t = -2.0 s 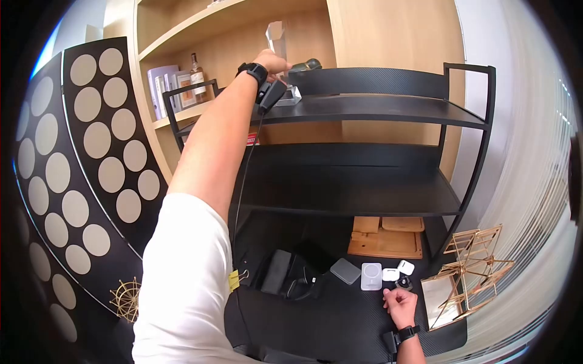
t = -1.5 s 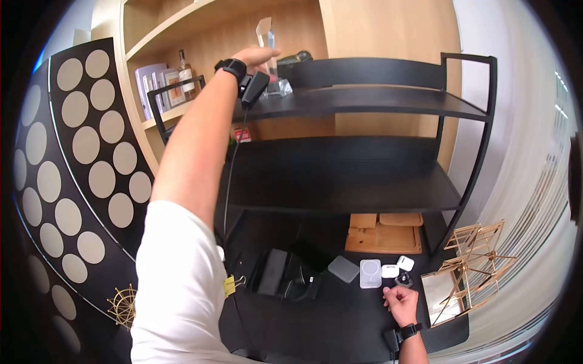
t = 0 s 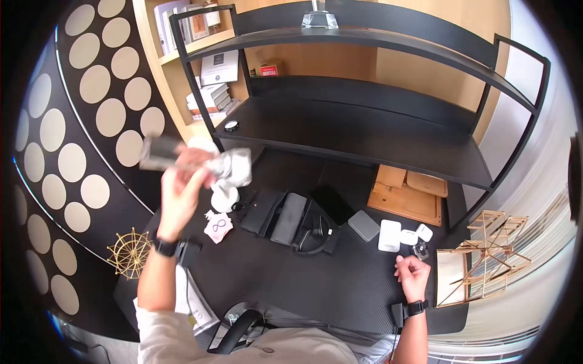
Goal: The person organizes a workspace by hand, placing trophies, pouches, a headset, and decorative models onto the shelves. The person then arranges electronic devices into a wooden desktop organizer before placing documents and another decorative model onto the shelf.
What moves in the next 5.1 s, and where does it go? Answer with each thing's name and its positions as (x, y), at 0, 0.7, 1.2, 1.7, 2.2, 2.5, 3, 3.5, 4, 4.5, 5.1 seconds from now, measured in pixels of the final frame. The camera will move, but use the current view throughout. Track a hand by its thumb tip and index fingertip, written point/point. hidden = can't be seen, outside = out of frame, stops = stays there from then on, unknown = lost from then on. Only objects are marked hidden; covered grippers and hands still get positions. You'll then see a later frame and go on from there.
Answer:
crystal trophy: (196, 161) (317, 81) stops
black leather clutch: (261, 213) (261, 213) (261, 213) (261, 213) (271, 202) (268, 191) (345, 129) (348, 123) (344, 120) stops
gray pouch: (289, 218) (289, 218) (289, 218) (289, 218) (289, 218) (289, 218) (289, 218) (289, 218) (289, 218) (283, 215) (287, 194)
left hand: (207, 168)/(210, 156) (323, 85)/(323, 84) (320, 83)/(312, 82) (268, 225)/(246, 218) (258, 215)/(249, 213) (239, 212)/(230, 209) (329, 136)/(327, 129) (344, 142)/(341, 132) (311, 184)/(312, 170) (283, 247)/(291, 229) (274, 223)/(283, 210)

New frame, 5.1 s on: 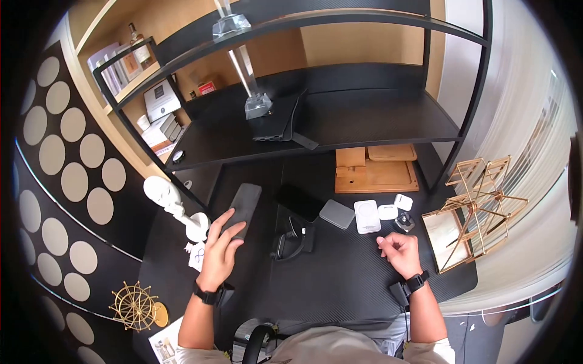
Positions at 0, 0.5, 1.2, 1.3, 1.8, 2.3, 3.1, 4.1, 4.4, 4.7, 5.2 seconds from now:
gray pouch: (242, 209) (310, 124) (312, 111) stops
black strap watch: hidden hidden hidden hidden (216, 227) (232, 234) (191, 147) (198, 145) stops
left hand: (240, 241)/(244, 226) (316, 153)/(317, 137) (317, 151)/(311, 130) (272, 174)/(268, 157) (219, 241)/(212, 231) (224, 249)/(218, 243) (183, 151)/(180, 164) (197, 263)/(184, 245) (209, 266)/(194, 246) (210, 272)/(202, 253) (208, 256)/(205, 251)

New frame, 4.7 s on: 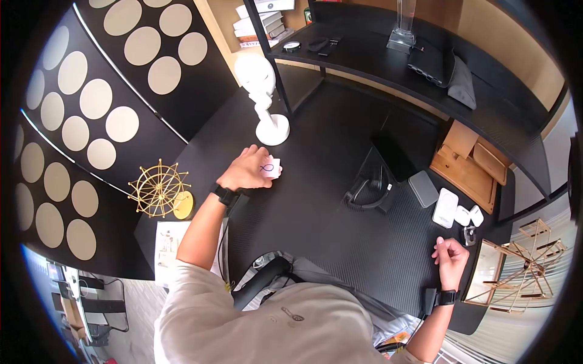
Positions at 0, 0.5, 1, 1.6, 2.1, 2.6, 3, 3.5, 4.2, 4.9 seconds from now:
pink glasses cloth: (270, 167) (276, 167) (279, 175) (334, 114) (380, 52) (375, 52) stops
black headset: (369, 192) (369, 192) (369, 192) (369, 192) (369, 192) (369, 192) (369, 192) (378, 192) outside outside
left hand: (267, 183)/(267, 159) (274, 165)/(273, 158) (277, 193)/(278, 165) (316, 114)/(344, 103) (380, 71)/(374, 45) (374, 57)/(369, 27) (361, 215)/(370, 190) (370, 207)/(367, 198) unknown
right hand: (439, 238)/(436, 250) (441, 239)/(438, 252) (440, 239)/(437, 249) (440, 239)/(436, 250) (440, 241)/(437, 251) (441, 239)/(438, 251) (440, 240)/(438, 250) (440, 240)/(436, 250) (441, 241)/(437, 251) (481, 303)/(498, 314)

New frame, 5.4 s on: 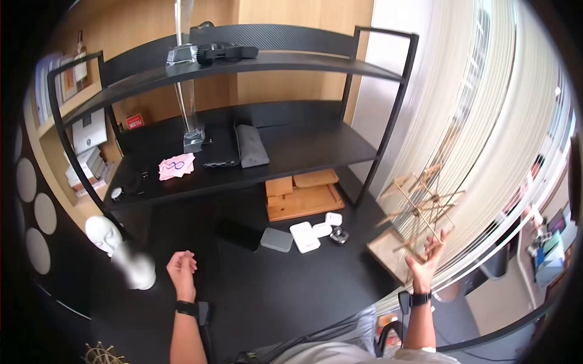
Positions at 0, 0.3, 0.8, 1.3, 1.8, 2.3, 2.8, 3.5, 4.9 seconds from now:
large gold Ferris wheel with rectangular base: (416, 221) (494, 156) (373, 1) (362, 13) (371, 62) (371, 62) (371, 62) hidden hidden
black smartphone: (240, 234) (240, 234) (240, 234) (240, 234) (240, 234) (233, 232) (251, 224) (279, 185) (279, 184)
gray power bank: (277, 240) (277, 240) (277, 240) (277, 240) (277, 240) (277, 240) (277, 240) (277, 240) (305, 177)
left hand: (187, 251)/(192, 257) (189, 250)/(195, 258) (190, 250)/(197, 259) (192, 251)/(198, 260) (195, 252)/(201, 258) stops
right hand: (406, 257)/(444, 232) (508, 215)/(507, 167) (358, 14)/(399, 13) (344, 26)/(390, 27) (343, 152)/(345, 139) (243, 250)/(243, 225) (251, 210)/(254, 209) (289, 179)/(293, 177) (313, 184)/(307, 175)

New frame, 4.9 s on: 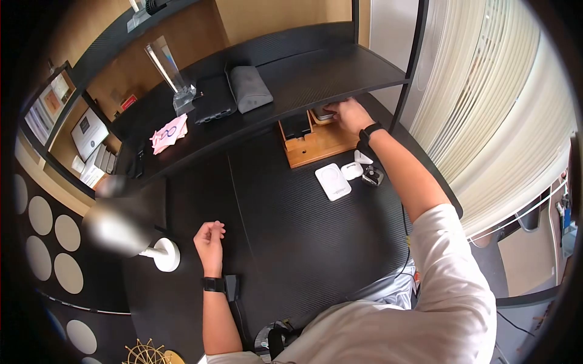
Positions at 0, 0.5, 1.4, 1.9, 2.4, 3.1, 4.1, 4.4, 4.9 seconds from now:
white magnetic battery pack: (332, 182) (332, 182) (338, 140) (324, 135) stops
black transparent earbud case: (373, 175) (373, 175) (373, 175) (373, 175) (373, 175) (350, 104) stops
small white earbud case: (363, 157) (363, 157) (363, 157) (362, 157) (362, 157) (363, 156) (358, 132) (342, 127) (342, 123)
wide white earbud case: (352, 170) (352, 170) (352, 170) (352, 170) (352, 170) (352, 170) (352, 170) (352, 170) (350, 157)
right hand: (335, 119)/(327, 110) (338, 129)/(327, 107) (340, 154)/(333, 132) (332, 143)/(318, 130) (370, 162)/(369, 149) (356, 113)/(349, 95) (361, 141)/(355, 127) (353, 135)/(349, 126) (355, 168)/(346, 150)

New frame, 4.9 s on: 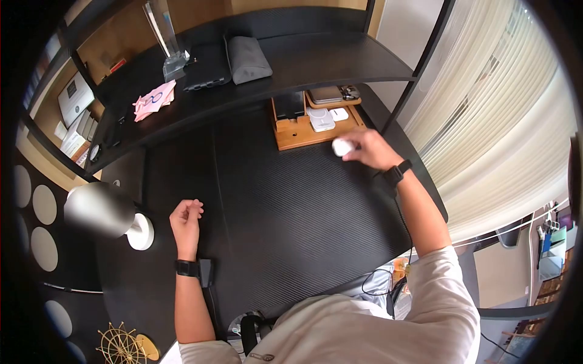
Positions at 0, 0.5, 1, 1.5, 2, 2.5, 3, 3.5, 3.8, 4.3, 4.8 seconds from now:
wide white earbud case: (343, 147) (344, 119) stops
documents in clear sleeve: hidden hidden outside outside (262, 249) (432, 112) (350, 35) (338, 51) (333, 52) (312, 58) (312, 58)
left hand: (195, 200)/(200, 206) (196, 199)/(201, 204) (193, 316)/(182, 291) (196, 363)/(182, 358) (198, 225)/(196, 202) (212, 196)/(213, 199) (195, 228)/(198, 231) (196, 229)/(200, 232) (196, 229)/(201, 233) (196, 231)/(199, 231) (133, 353)/(121, 362)
right hand: (347, 159)/(341, 139) (347, 126)/(354, 117) (357, 156)/(352, 147) (355, 160)/(350, 157) (337, 300)/(302, 265) (431, 153)/(425, 141) (364, 31)/(355, 46) (362, 57)/(357, 81) (393, 68)/(377, 90) (354, 137)/(349, 150) (353, 155)/(348, 165)

